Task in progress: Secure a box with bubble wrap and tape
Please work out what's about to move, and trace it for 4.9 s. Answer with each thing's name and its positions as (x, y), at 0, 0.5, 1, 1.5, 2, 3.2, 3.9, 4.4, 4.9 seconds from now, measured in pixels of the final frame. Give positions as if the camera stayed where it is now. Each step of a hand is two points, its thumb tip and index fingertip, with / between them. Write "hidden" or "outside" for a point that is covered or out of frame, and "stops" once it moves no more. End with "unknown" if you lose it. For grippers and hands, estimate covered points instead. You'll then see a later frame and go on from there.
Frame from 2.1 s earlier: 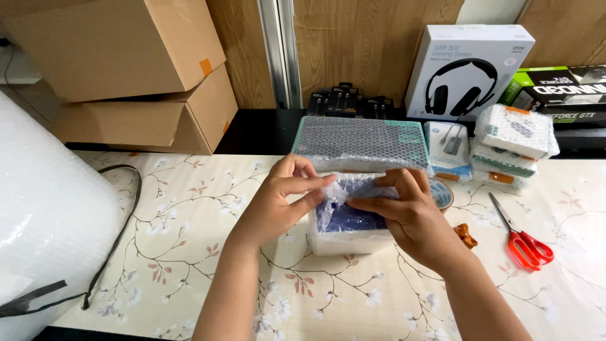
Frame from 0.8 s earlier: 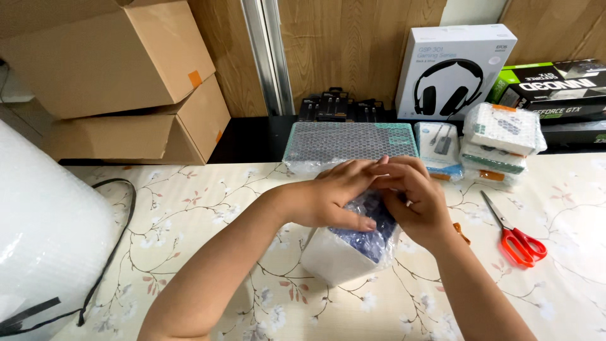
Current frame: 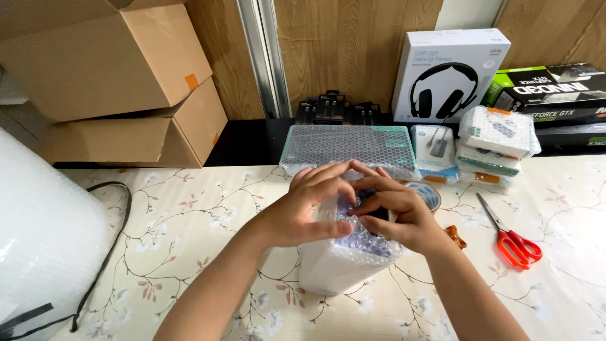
bubble-wrapped blue and white box: (350, 246) (341, 239) (335, 242) (339, 244) (338, 238) (330, 240) (329, 241) (337, 235) (310, 230)
left hand: (352, 233)/(354, 200) (345, 227)/(339, 217) (345, 227)/(335, 217) (350, 223)/(338, 214) (353, 238)/(331, 215) (340, 223)/(324, 220) (342, 224)/(326, 220) (339, 220)/(324, 219) (302, 226)/(299, 185)
right hand: (356, 223)/(354, 216) (358, 254)/(335, 212) (376, 259)/(376, 254) (353, 224)/(361, 215) (367, 211)/(384, 179) (347, 222)/(337, 204) (342, 217)/(338, 210) (404, 175)/(401, 160) (428, 197)/(431, 187)

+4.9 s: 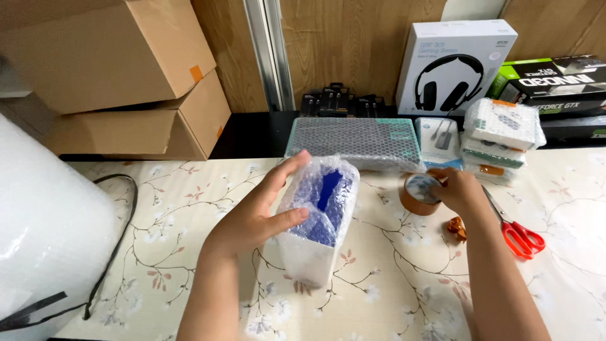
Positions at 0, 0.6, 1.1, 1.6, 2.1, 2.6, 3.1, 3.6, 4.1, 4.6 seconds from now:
bubble-wrapped blue and white box: (317, 220) (316, 202) (319, 197) stops
roll of brown packing tape: (421, 194) (417, 178) (387, 219) (401, 244) (418, 263) (428, 256) (402, 246) (393, 251) (387, 257) (398, 264)
left hand: (310, 216)/(306, 175) (369, 248)/(375, 234) (405, 239)/(414, 229) (404, 280)/(385, 262) (392, 277)/(377, 277) (413, 283)/(409, 280) (396, 270)/(390, 271) (407, 247)/(394, 178) (408, 231)/(406, 226) (414, 231)/(421, 224)
right hand: (431, 190)/(434, 179) (438, 169)/(430, 154) (416, 207)/(414, 201) (431, 221)/(418, 209) (469, 181)/(464, 182) (493, 188)/(484, 187) (462, 184)/(456, 187) (424, 202)/(422, 202) (459, 181)/(426, 164) (521, 244)/(530, 246)

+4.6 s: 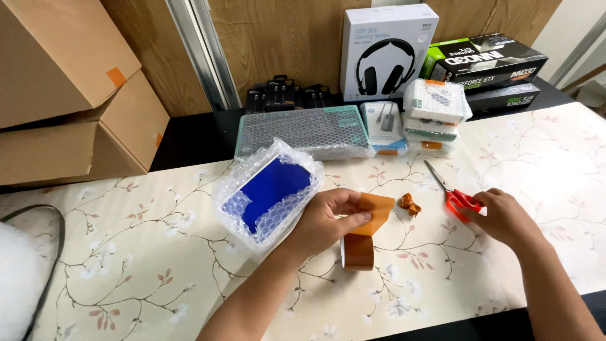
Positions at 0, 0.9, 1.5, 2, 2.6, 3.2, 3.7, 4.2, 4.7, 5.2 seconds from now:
roll of brown packing tape: (357, 252) (358, 250) (359, 250) (356, 251) (394, 240) (394, 240) (394, 240) (394, 240) (408, 222) (412, 212)
red-handled scissors: (453, 196) (433, 239) (423, 247) (407, 242) (413, 247) (440, 231) (487, 200) (474, 210) (475, 237) (475, 237)
cut strip of brown tape: hidden hidden hidden hidden (369, 206) (381, 236) (371, 238) (373, 240) (390, 275) (306, 339)
left hand: (370, 216)/(375, 207) (371, 213)/(374, 207) (372, 215)/(375, 206) (369, 213)/(373, 206) (360, 212)/(369, 198) (364, 224)/(367, 241) (357, 220)/(379, 262) (361, 224)/(386, 249) (376, 266)/(371, 263) outside/(311, 282)
right hand: (464, 209)/(471, 209) (462, 269)/(453, 242) (452, 279)/(441, 246) (429, 257)/(439, 247) (433, 265)/(434, 257) (460, 255)/(462, 238) (487, 215)/(471, 224) (473, 214)/(500, 235) (415, 207)/(412, 203) (412, 185)/(424, 167)

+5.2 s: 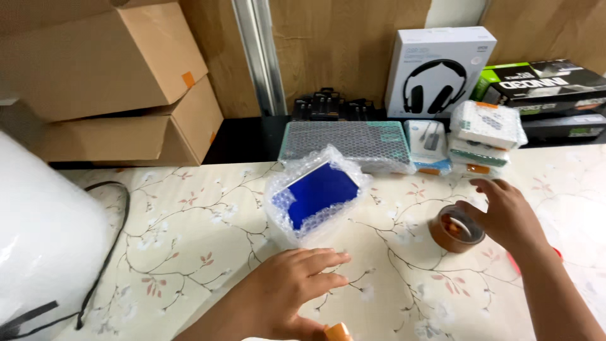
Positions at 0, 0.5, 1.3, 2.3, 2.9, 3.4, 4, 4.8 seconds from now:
bubble-wrapped blue and white box: (314, 201) (306, 205) (302, 215) (322, 215) (328, 212) (318, 224) (328, 238) (353, 246)
cut strip of brown tape: (338, 332) (240, 263) (250, 223) (333, 300) (342, 276) (286, 286) (298, 306) (256, 291)
left hand: (336, 339)/(346, 281) (268, 272)/(292, 234) (224, 222)/(276, 169) (324, 290)/(330, 215) (339, 268)/(320, 193) (286, 278)/(300, 204) (293, 296)/(319, 217) (309, 261)/(333, 252)
right hand: (454, 205)/(468, 189) (339, 183)/(340, 166) (306, 207)/(328, 205) (328, 196)/(339, 181) (321, 163)/(320, 156) (320, 211)/(321, 187) (335, 224)/(328, 197) (366, 244)/(350, 228)

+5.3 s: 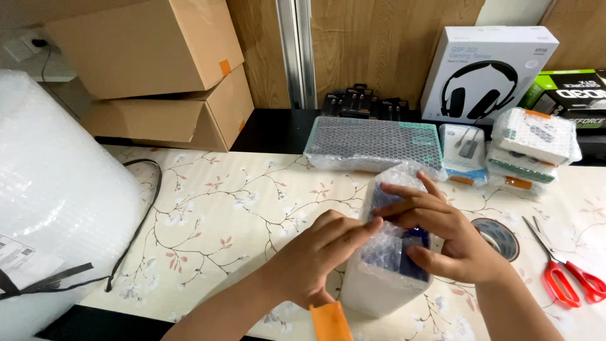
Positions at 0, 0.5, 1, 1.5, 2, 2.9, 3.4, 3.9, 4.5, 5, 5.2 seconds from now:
bubble-wrapped blue and white box: (390, 248) (395, 246) (412, 242) (413, 250) (407, 254) (406, 253) (401, 253) (404, 246) (400, 253) stops
cut strip of brown tape: (330, 322) (338, 331) (360, 323) (355, 319) (348, 288) (352, 283) (365, 281) (401, 280) (432, 252) (473, 246) (459, 254)
left hand: (328, 298)/(383, 238) (354, 295)/(389, 261) (364, 316)/(418, 254) (362, 308)/(416, 256) (385, 281)/(411, 266) (388, 259)/(409, 263) (394, 257)/(405, 264) (397, 257)/(414, 251) (376, 284)/(407, 259) (401, 262)/(410, 262) (402, 260)/(409, 203)
right hand: (406, 246)/(389, 235) (411, 251)/(391, 236) (454, 201)/(436, 157) (428, 212)/(406, 189) (413, 241)/(396, 205) (418, 245)/(413, 212) (416, 236)/(410, 212) (416, 316)/(401, 246) (452, 230)/(432, 240) (464, 244)/(468, 233) (454, 249)/(471, 236)

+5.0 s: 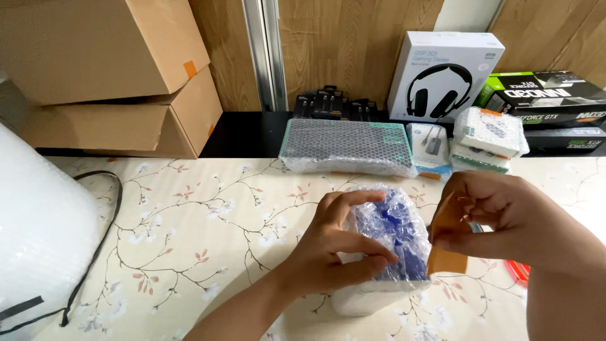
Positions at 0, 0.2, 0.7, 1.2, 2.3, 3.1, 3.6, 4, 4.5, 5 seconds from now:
cut strip of brown tape: (450, 242) (438, 250) (488, 217) (444, 244) (448, 278) (429, 251) (469, 310) (456, 271) (462, 287) (447, 288)
left hand: (386, 263)/(394, 262) (389, 262)/(389, 204) (385, 253)/(353, 169) (389, 261)/(398, 215) (384, 265)/(398, 240) (388, 268)/(399, 237) (397, 272)/(404, 235) (394, 266)/(401, 231) (394, 266)/(398, 228) (396, 264)/(401, 225)
right hand: (441, 240)/(445, 229) (432, 245)/(447, 232) (498, 243)/(504, 201) (474, 279)/(442, 228) (453, 279)/(474, 284) (436, 251)/(442, 245) (495, 326)/(490, 289) (458, 305)/(482, 260) (508, 313)/(491, 262) (522, 312)/(505, 289)

